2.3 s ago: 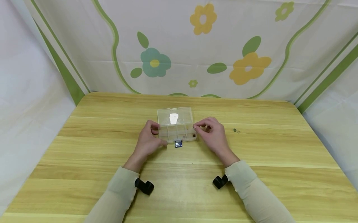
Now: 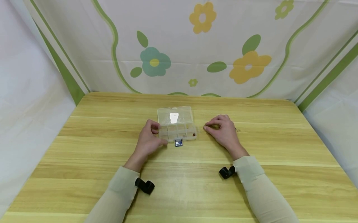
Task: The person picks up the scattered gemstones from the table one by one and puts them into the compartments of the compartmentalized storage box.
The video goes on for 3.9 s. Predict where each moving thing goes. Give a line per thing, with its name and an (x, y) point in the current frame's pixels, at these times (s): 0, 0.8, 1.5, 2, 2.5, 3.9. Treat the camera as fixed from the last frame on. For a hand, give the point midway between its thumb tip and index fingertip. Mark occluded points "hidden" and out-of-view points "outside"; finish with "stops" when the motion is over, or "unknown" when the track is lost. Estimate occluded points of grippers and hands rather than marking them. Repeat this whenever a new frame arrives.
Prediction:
small pale yellow gemstone: (204, 128) (204, 126) (200, 126) (196, 126) (194, 126) hidden
right hand: (205, 127) (206, 125) (202, 124) (198, 125) (196, 126) unknown

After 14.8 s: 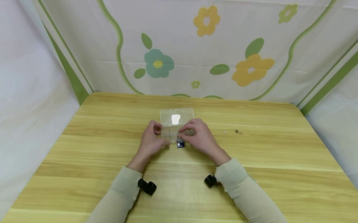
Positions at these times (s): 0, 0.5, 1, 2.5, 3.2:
right hand: (178, 136) (178, 137) (178, 136) (202, 125) unknown

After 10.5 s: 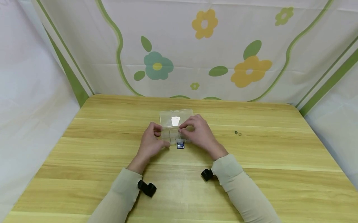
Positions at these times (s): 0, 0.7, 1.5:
right hand: (179, 130) (193, 126) (213, 123)

